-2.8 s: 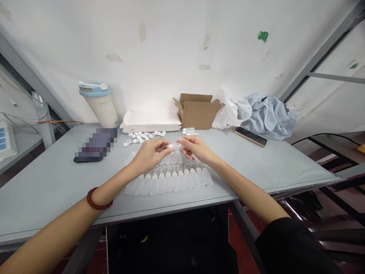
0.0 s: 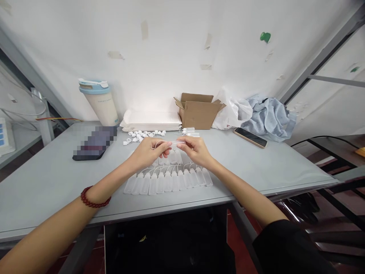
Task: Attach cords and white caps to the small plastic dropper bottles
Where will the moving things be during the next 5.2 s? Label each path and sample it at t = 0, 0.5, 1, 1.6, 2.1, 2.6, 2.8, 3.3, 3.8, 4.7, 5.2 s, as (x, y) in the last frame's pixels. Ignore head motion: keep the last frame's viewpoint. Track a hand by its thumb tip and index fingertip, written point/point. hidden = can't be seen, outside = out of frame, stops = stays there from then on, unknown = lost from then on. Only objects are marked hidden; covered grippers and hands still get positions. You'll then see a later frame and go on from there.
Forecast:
small translucent dropper bottle: (177, 144) (178, 144) (179, 138) (193, 142) (195, 143) stops
small translucent dropper bottle: (179, 157) (179, 157) (179, 157) (179, 157) (179, 157) (179, 157) (179, 157) (179, 158) (182, 145) (172, 150) (172, 152)
small white cap: (171, 145) (171, 145) (173, 139) (188, 142) (190, 143) (190, 142) (190, 142) (190, 142) hidden hidden hidden
small white cap: hidden hidden hidden hidden hidden hidden hidden (130, 139) (141, 140) (169, 143) (170, 142)
left hand: (174, 143)/(168, 156) (173, 147)/(171, 150) (170, 143)/(170, 141) (162, 138)/(163, 135) (140, 131)/(142, 130) unknown
right hand: (177, 143)/(175, 145) (179, 142)/(186, 149) (183, 135)/(186, 143) (196, 144)/(196, 141) (197, 147)/(198, 143) (181, 150)/(179, 150) (179, 155)/(175, 155) (179, 157)/(177, 160) (179, 147)/(177, 149) (174, 153)/(177, 154) (176, 152)/(182, 148)

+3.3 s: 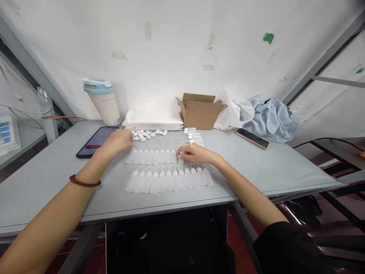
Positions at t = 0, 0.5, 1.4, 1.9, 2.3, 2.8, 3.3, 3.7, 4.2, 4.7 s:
small translucent dropper bottle: (180, 158) (184, 145) (175, 149) (175, 151) (174, 152) (174, 152) (176, 155) (176, 154) (176, 149) (176, 148)
small white cap: (132, 138) (143, 139) (171, 143) (172, 141) (171, 143) stops
right hand: (180, 156)/(178, 160) (181, 147)/(179, 148) (176, 153)/(178, 153) (177, 151)/(184, 148) (176, 153)/(184, 151) (177, 154)/(185, 150) (177, 154)/(185, 151) (175, 149)/(179, 147) (175, 147)/(176, 155) (175, 146)/(176, 154)

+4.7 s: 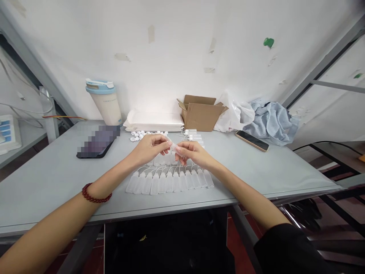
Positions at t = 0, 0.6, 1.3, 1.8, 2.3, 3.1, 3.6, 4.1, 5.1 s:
small translucent dropper bottle: (177, 149) (179, 145) (179, 146) (178, 150) (178, 150) (180, 148) (182, 152) (193, 141) (200, 150)
small white cap: (172, 146) (172, 144) (173, 147) (174, 152) (173, 153) (175, 150) (177, 154) (187, 141) (194, 151)
left hand: (174, 142)/(172, 148) (173, 144)/(172, 147) (175, 150)/(171, 155) (177, 156)/(171, 165) (176, 156)/(164, 165) (180, 149)/(173, 163) (179, 156)/(172, 162) (167, 143)/(165, 150) (160, 136)/(157, 146)
right hand: (176, 148)/(177, 155) (177, 145)/(176, 149) (179, 143)/(185, 150) (178, 146)/(177, 151) (177, 145)/(179, 153) (181, 139)/(181, 148) (178, 142)/(180, 153) (191, 135)/(195, 144) (198, 155)/(203, 148)

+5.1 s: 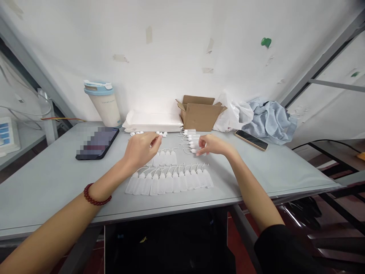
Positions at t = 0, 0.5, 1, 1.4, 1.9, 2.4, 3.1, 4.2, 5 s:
small translucent dropper bottle: (173, 158) (173, 158) (173, 158) (174, 159) (175, 157) (181, 145) (178, 153) (178, 151) (179, 147)
small white cap: hidden hidden hidden hidden (142, 139) (157, 139) (171, 149) stops
left hand: (159, 137)/(156, 146) (136, 135)/(140, 138) (139, 139)/(143, 139) (141, 142)/(144, 140) (141, 142)/(142, 142) (160, 140)/(158, 141) (172, 149)/(172, 155) (174, 147)/(172, 158) (174, 146)/(169, 155)
right hand: (198, 155)/(202, 148) (200, 151)/(203, 147) (179, 154)/(175, 155) (178, 156)/(172, 158) (176, 158)/(173, 162) (177, 149)/(181, 147) (176, 156)/(181, 154) (176, 148)/(181, 148) (175, 148)/(181, 145)

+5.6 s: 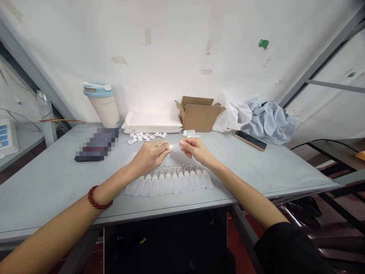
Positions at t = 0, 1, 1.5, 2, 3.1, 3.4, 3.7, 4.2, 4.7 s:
small translucent dropper bottle: (177, 147) (177, 147) (175, 147) (177, 147) (195, 133) stops
small white cap: (171, 147) (170, 148) (170, 147) (171, 148) (186, 134) (186, 134) stops
small white cap: hidden hidden hidden hidden hidden hidden (139, 138) (146, 137) (154, 140)
left hand: (172, 149)/(170, 153) (173, 150)/(168, 157) (172, 146)/(165, 159) (175, 147)/(167, 161) (135, 139)/(136, 138) (137, 141)/(139, 141) (136, 141)/(139, 141) (146, 138)/(147, 136) (155, 142)/(156, 140)
right hand: (179, 141)/(183, 150) (178, 142)/(185, 151) (177, 143)/(180, 150) (177, 145)/(176, 149) (197, 131)/(195, 130) (196, 135)/(193, 132) (195, 136)/(192, 133) (181, 145)/(176, 142) (170, 161)/(166, 160)

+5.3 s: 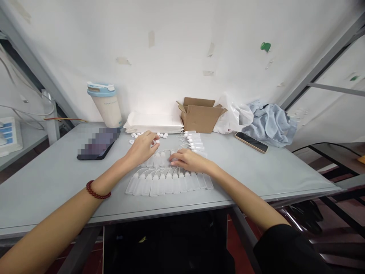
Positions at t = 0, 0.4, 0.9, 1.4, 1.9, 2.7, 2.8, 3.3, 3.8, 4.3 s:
small translucent dropper bottle: (171, 160) (178, 146) (177, 148) (177, 155) stops
small white cap: (157, 142) (165, 144) (168, 144) (170, 148) (171, 150) stops
left hand: (158, 143)/(159, 142) (167, 146)/(168, 146) (172, 142)/(171, 145) (174, 148)/(169, 154) (174, 153)/(172, 153) (175, 152)/(174, 155) (175, 153)/(174, 153) (176, 148)/(169, 159) (176, 148)/(170, 158) (175, 154)/(175, 156)
right hand: (172, 163)/(170, 162) (175, 151)/(177, 150) (175, 148)/(181, 148) (174, 154)/(179, 153) (175, 150)/(180, 150) stops

